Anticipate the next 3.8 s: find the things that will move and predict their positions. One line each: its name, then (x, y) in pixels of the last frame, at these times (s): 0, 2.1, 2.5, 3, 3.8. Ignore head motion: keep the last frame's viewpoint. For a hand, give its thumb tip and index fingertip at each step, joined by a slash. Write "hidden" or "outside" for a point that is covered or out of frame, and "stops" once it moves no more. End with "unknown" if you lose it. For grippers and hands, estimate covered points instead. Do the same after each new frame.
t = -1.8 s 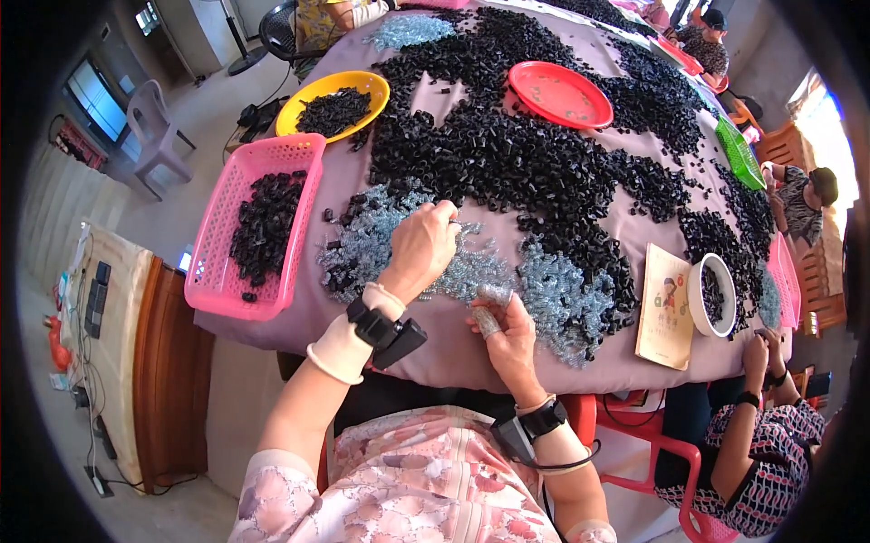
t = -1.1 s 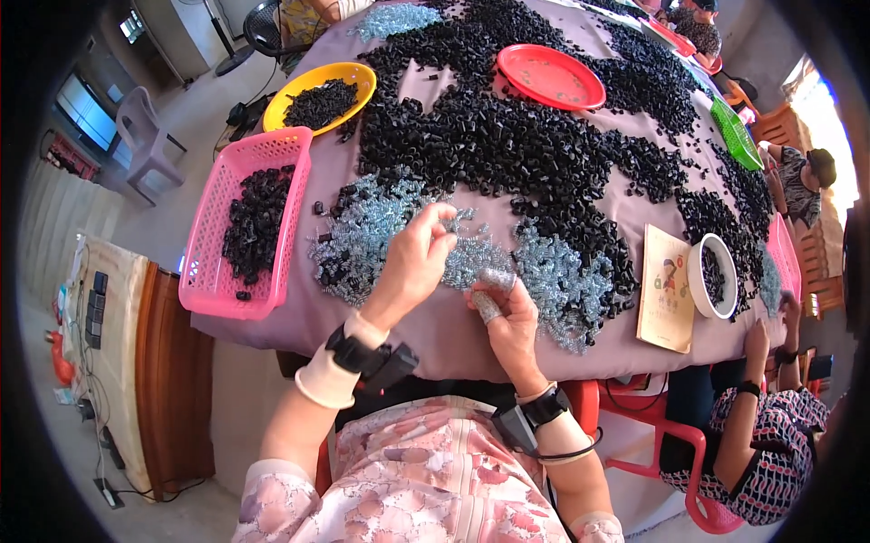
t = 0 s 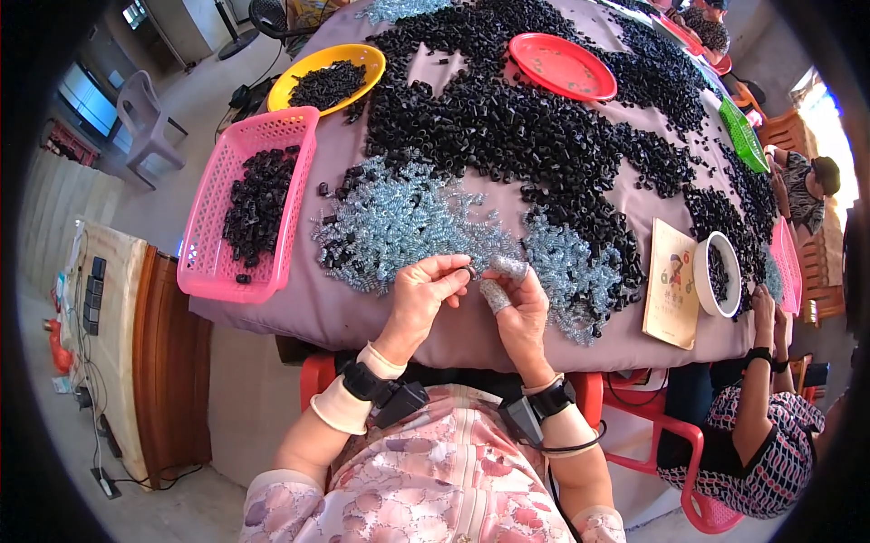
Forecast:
right hand: (486, 290)/(493, 264) (470, 283)/(476, 257) (493, 242)/(493, 226) (497, 176)/(486, 163) (498, 232)/(490, 212)

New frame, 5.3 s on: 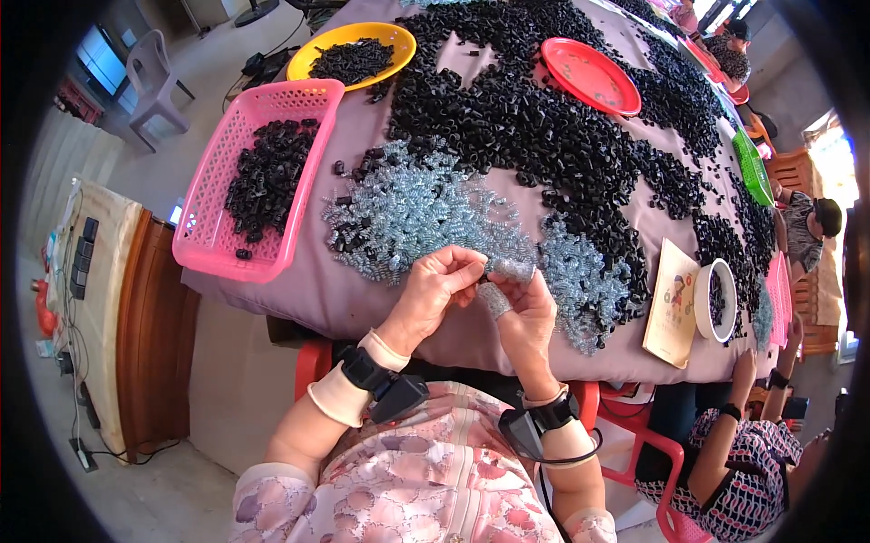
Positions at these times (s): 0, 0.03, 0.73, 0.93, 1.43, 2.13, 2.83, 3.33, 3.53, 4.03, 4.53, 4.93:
left hand: (478, 266)/(484, 261) (478, 265)/(484, 261) (483, 275)/(487, 266) (482, 275)/(486, 265) (475, 272)/(472, 260) (473, 270)/(482, 262) (477, 270)/(475, 260) (472, 274)/(464, 261) (471, 276)/(466, 263) (471, 274)/(464, 262) (470, 271)/(466, 263) (481, 274)/(482, 258)
right hand: (485, 290)/(498, 270) (485, 291)/(498, 270) (476, 297)/(491, 275) (466, 299)/(483, 272) (464, 300)/(474, 268) (472, 292)/(488, 277) (469, 294)/(484, 266) (465, 301)/(472, 270) (467, 303)/(469, 273) (462, 301)/(468, 276) (467, 292)/(471, 272) (468, 296)/(476, 263)

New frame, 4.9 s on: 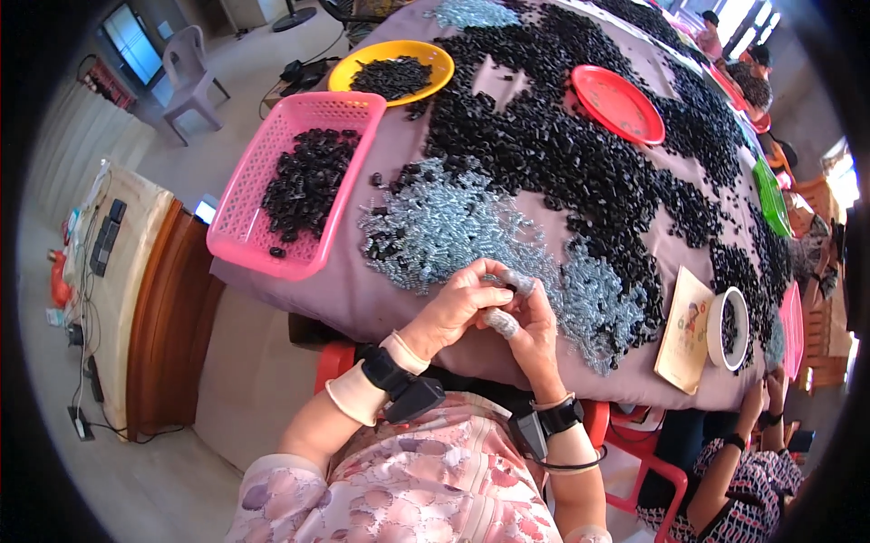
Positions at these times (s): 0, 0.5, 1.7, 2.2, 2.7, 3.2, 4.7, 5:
bunch of black plastic pieces: hidden hidden hidden (530, 201) (528, 212) (508, 265) (520, 257) (527, 253)
left hand: (507, 289)/(508, 274) (316, 159)/(318, 161) (466, 163)/(460, 151) (521, 214)/(526, 213) (549, 212)/(554, 196) (519, 275)/(531, 273) (537, 220)/(540, 200) (574, 232)/(571, 204)
right hand: (493, 309)/(502, 279) (502, 301)/(504, 283) (495, 308)/(497, 293) (494, 309)/(497, 293) (492, 310)/(495, 292) (493, 309)/(498, 295) (488, 313)/(488, 297) (487, 317)/(485, 302)

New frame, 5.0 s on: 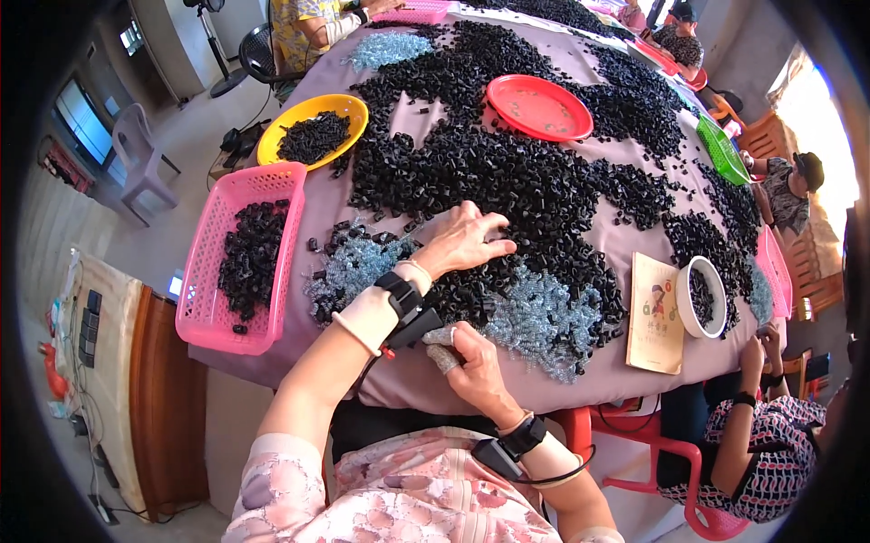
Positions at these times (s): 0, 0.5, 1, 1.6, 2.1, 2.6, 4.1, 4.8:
bunch of black plastic pieces: (469, 282) (463, 300) (456, 294) stops
left hand: (511, 251)/(504, 224) (486, 295)/(490, 284) (422, 295)/(421, 309) (427, 340)/(421, 347) (420, 335)/(416, 341) (401, 324)/(404, 327) (412, 324)/(414, 326) (399, 325)/(403, 326)
right hand: (438, 354)/(432, 341) (438, 353)/(433, 341) (470, 348)/(465, 332) outside unknown

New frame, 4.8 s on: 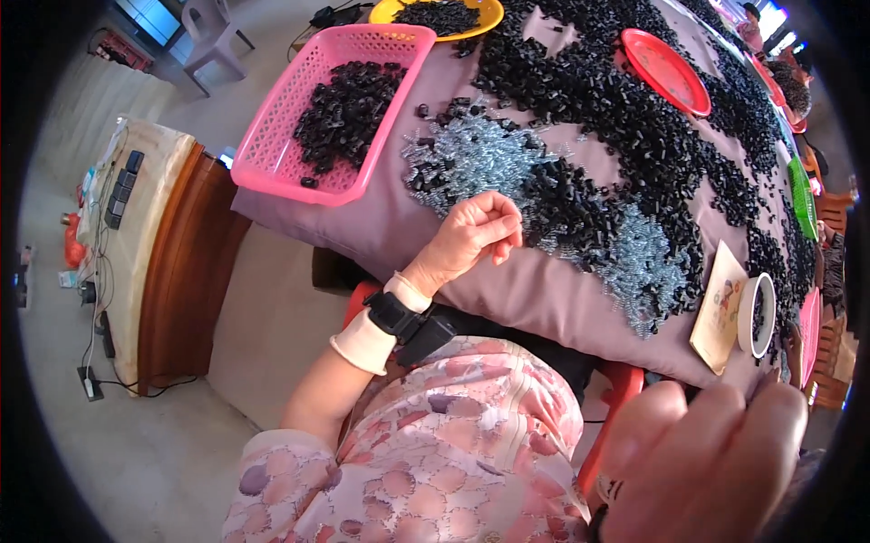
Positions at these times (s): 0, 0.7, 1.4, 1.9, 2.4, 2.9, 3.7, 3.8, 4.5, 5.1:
left hand: (512, 218)/(515, 222) (509, 216)/(512, 215) (504, 200)/(505, 203) (520, 249)/(516, 238) (527, 239)/(525, 239) (556, 274)/(550, 273) (534, 247)/(531, 230) (535, 248)/(533, 230) (531, 244)/(533, 225) (533, 234)/(542, 227)
right hand: (726, 415)/(712, 412) (767, 373)/(766, 357) (589, 295)/(593, 280) (574, 299)/(578, 288) (560, 295)/(567, 278) (557, 298)/(561, 273) (575, 283)/(575, 265) (575, 283)/(577, 264) (567, 287)/(573, 267) (559, 273)/(564, 254)

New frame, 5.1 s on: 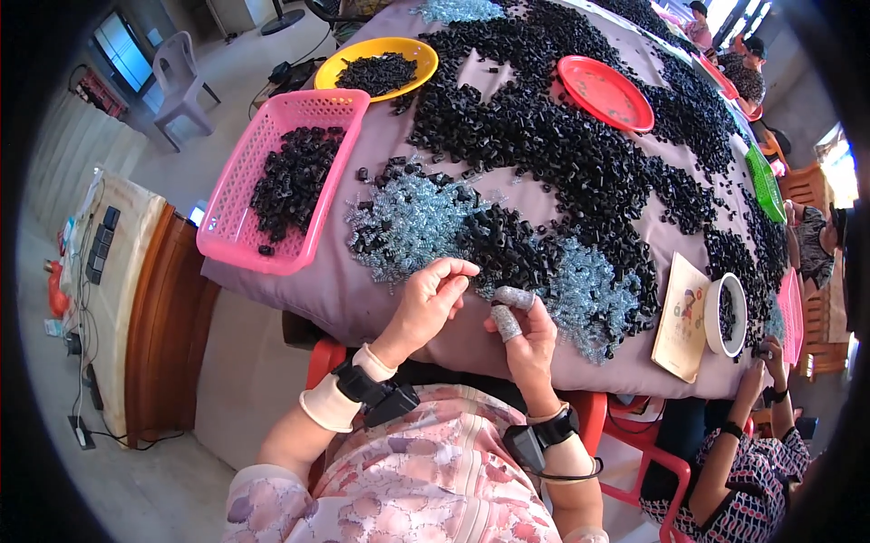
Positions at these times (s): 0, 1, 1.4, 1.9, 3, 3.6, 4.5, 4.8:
left hand: (465, 281)/(474, 273) (476, 294)/(476, 283) (474, 292)/(475, 285) (481, 304)/(483, 298) (472, 281)/(482, 277) (466, 277)/(481, 277) (467, 281)/(480, 275) (471, 284)/(481, 279)

